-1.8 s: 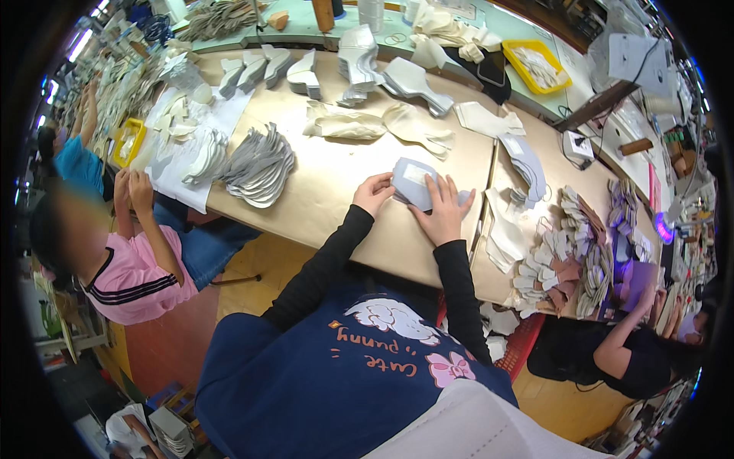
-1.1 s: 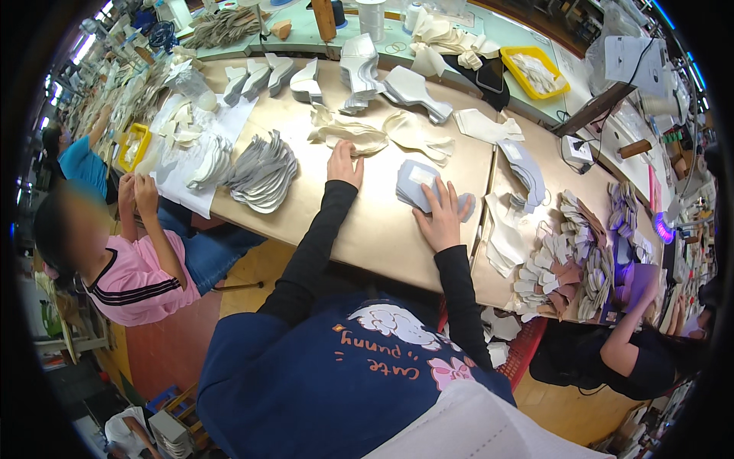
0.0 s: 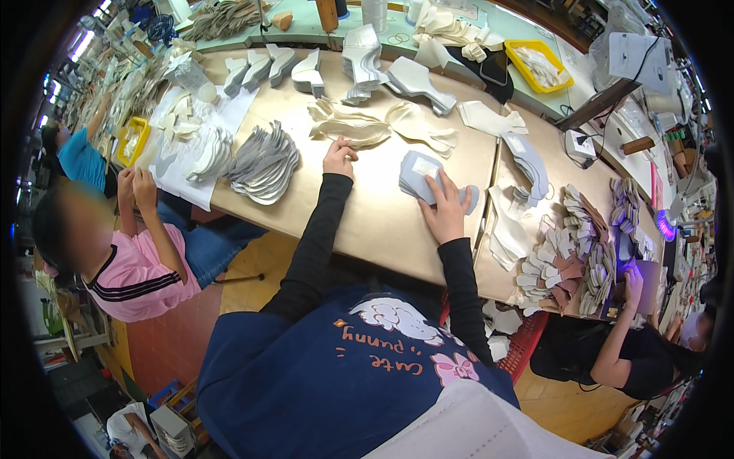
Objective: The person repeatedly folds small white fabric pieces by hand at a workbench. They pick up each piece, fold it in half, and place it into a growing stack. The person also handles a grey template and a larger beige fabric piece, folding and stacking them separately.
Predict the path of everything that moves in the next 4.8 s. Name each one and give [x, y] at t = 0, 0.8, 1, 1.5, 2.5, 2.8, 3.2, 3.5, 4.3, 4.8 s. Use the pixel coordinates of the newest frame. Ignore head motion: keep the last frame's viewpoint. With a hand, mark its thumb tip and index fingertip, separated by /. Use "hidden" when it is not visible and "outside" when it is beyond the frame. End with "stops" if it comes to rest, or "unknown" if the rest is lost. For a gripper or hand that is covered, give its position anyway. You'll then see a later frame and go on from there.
left hand: [344, 158]/[353, 157] [348, 156]/[357, 141] [380, 175]/[380, 152] [415, 192]/[412, 160] [418, 193]/[422, 185] [418, 194]/[421, 186] [456, 163]/[471, 159] [473, 209]/[491, 213] [467, 226]/[470, 229] [464, 223]/[469, 225]
right hand: [421, 202]/[429, 177] [418, 206]/[442, 176] [415, 205]/[437, 172] [423, 195]/[443, 170] [436, 127]/[436, 121] [472, 90]/[473, 86] [472, 75]/[472, 70] [463, 62]/[461, 57] [428, 34]/[433, 28] [436, 42]/[447, 37]

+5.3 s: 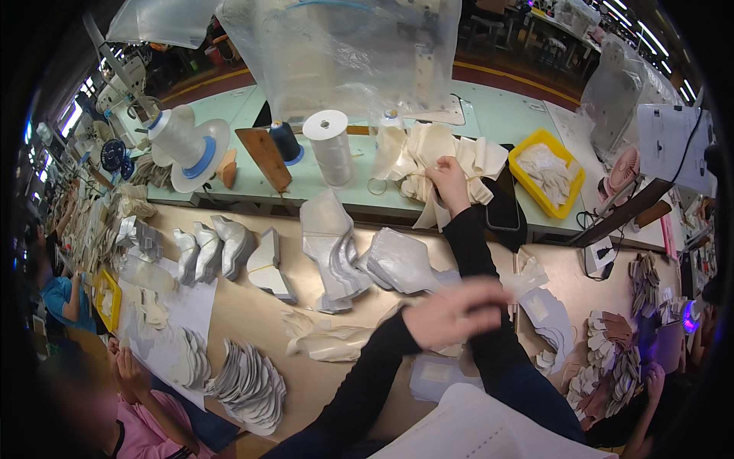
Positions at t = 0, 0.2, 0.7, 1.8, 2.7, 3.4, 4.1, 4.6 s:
bunch of cream fabric pieces: [434, 147] [434, 147] [429, 150] [423, 152] [456, 129] [487, 145] [428, 386] [393, 444]
left hand: [485, 317]/[495, 300] [448, 201]/[434, 172] [435, 203]/[407, 172] [427, 205]/[406, 176] [427, 204]/[418, 179] [430, 182]/[426, 165] [396, 415]/[411, 382] [375, 457]/[385, 437]
right hand: [425, 170]/[434, 163] [430, 168]/[434, 165] [428, 171]/[434, 166] [418, 173]/[429, 151] [437, 153]/[465, 133] [499, 142]/[519, 118] [454, 439]/[450, 419] outside

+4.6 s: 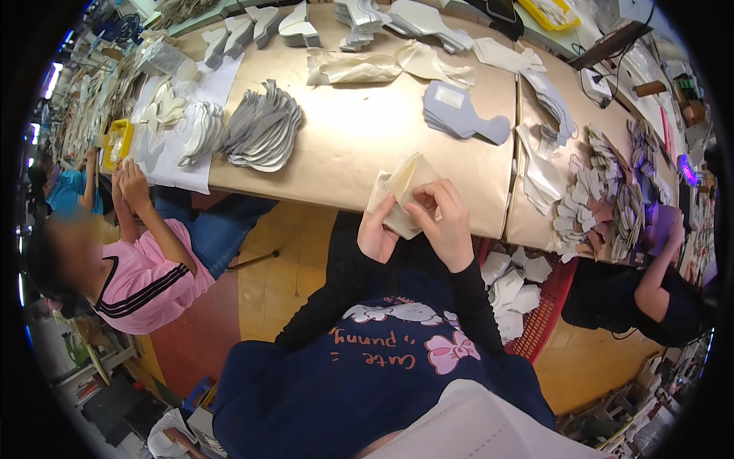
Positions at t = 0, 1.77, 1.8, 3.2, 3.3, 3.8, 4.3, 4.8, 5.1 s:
bunch of cream fabric pieces: [406, 193] [421, 193] [419, 192] [479, 182] [482, 177] [496, 181] stops
cream fabric piece: hidden hidden hidden [392, 178] [363, 176] [293, 157] [424, 195] [434, 193] [431, 194]
cream fabric piece: hidden hidden hidden [399, 195] [399, 195] [381, 192] [437, 194] [452, 189] [449, 189]
left hand: [388, 193]/[398, 179] [394, 179]/[396, 174] [390, 177]/[391, 172] [355, 170]/[355, 164] [327, 169]/[326, 160] [277, 166]/[275, 152] [402, 175]/[418, 166] [425, 183]/[441, 175] [412, 183]/[433, 179]
right hand: [414, 204]/[420, 193] [430, 192]/[424, 186] [432, 190]/[425, 185] [478, 175]/[487, 173] [464, 178]/[473, 168] [389, 201]/[395, 173] [450, 199]/[462, 170] [432, 210]/[445, 182] [435, 205]/[442, 181]

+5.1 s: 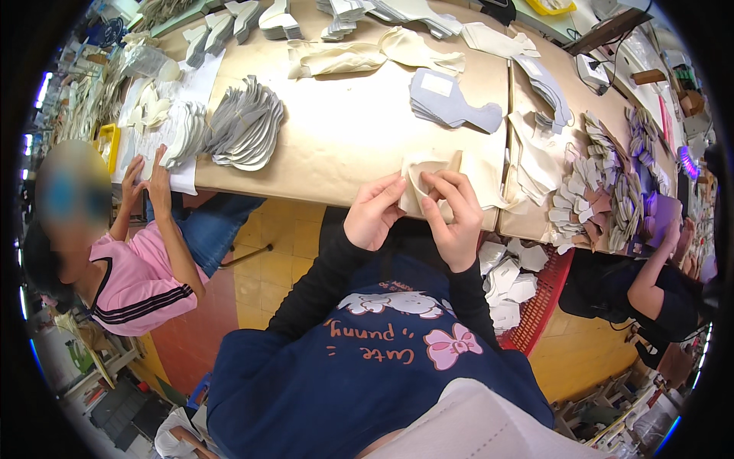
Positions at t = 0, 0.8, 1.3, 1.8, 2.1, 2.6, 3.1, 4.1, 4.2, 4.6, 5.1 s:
cream fabric piece: [417, 188] [435, 180] [435, 179] [425, 188] [425, 186] [388, 179] [367, 179] [460, 186] [487, 168] [552, 64] [519, 6]
cream fabric piece: [436, 184] [446, 178] [446, 178] [438, 187] [443, 183] [487, 212] [486, 178] [498, 183] stops
left hand: [397, 178]/[420, 172] [418, 200]/[437, 189] [420, 202]/[433, 208] [418, 196]/[416, 192] [413, 191]/[414, 191] [350, 156]/[351, 158] [340, 166]/[336, 153] [402, 179]/[400, 164] [391, 177]/[391, 168] [384, 196]/[390, 191] [389, 206]/[395, 198]
right hand: [422, 200]/[429, 174] [428, 203]/[439, 200] [430, 204]/[438, 203] [425, 208]/[432, 207] [420, 204]/[428, 195] [525, 219]/[517, 195] [482, 187]/[492, 179] [460, 192]/[466, 175] [484, 174]/[492, 159] [555, 85]/[561, 77] [540, 28]/[545, 23]

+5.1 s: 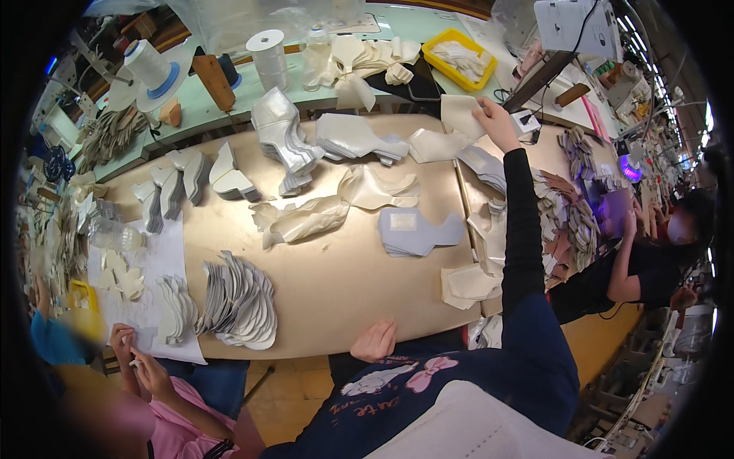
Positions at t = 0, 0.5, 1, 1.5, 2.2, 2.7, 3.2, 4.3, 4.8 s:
cream fabric piece: [462, 116] [496, 125] [503, 134] [516, 146] [516, 146] [516, 146] [516, 146] [493, 136] [492, 138]
small stack of cream fabric pieces: [436, 145] [436, 145] [436, 145] [427, 141] [446, 119] [438, 130] [421, 141] stops
right hand: [475, 112]/[477, 103] [500, 124]/[499, 118] [479, 132]/[481, 119] [429, 150]/[426, 124] [446, 126]/[445, 108] [450, 121]/[448, 103] [427, 132]/[426, 124] [486, 132]/[492, 121] [487, 137]/[496, 127]

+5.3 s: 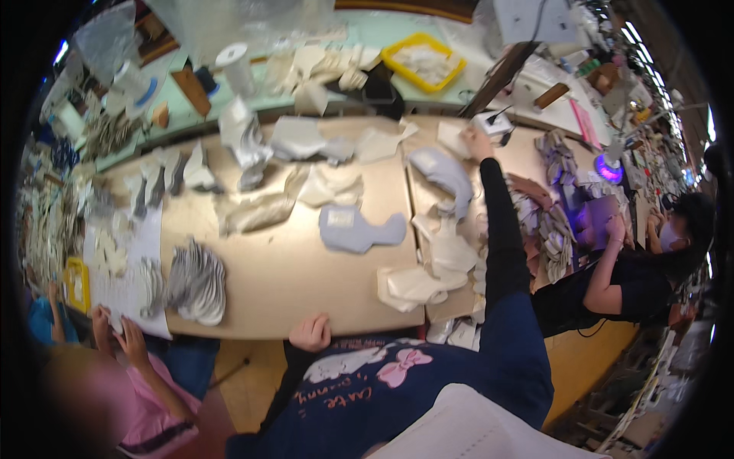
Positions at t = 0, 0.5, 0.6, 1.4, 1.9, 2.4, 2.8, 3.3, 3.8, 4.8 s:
bunch of cream fabric pieces: [411, 287] [411, 287] [411, 287] [411, 287] [411, 287] [411, 287] [408, 285] [386, 290] [390, 286] [299, 254]
small stack of cream fabric pieces: [381, 141] [381, 141] [378, 142] [436, 173] [461, 128] [458, 135] [458, 144] stops
left hand: [322, 320]/[324, 315] [322, 321]/[326, 316] [323, 321]/[326, 316] [323, 321]/[326, 315] [322, 319]/[325, 315] [322, 319]/[324, 312] [357, 296]/[349, 277] [357, 287]/[356, 278] [374, 279]/[371, 275] [292, 279]/[284, 271]
right hand: [461, 132]/[468, 129] [410, 136]/[409, 120] [391, 144]/[391, 123] [434, 154]/[437, 155] [473, 132]/[473, 118] [470, 154]/[472, 139] [424, 276]/[420, 254] [404, 280]/[402, 273] [400, 275]/[398, 267] [365, 228]/[366, 214]

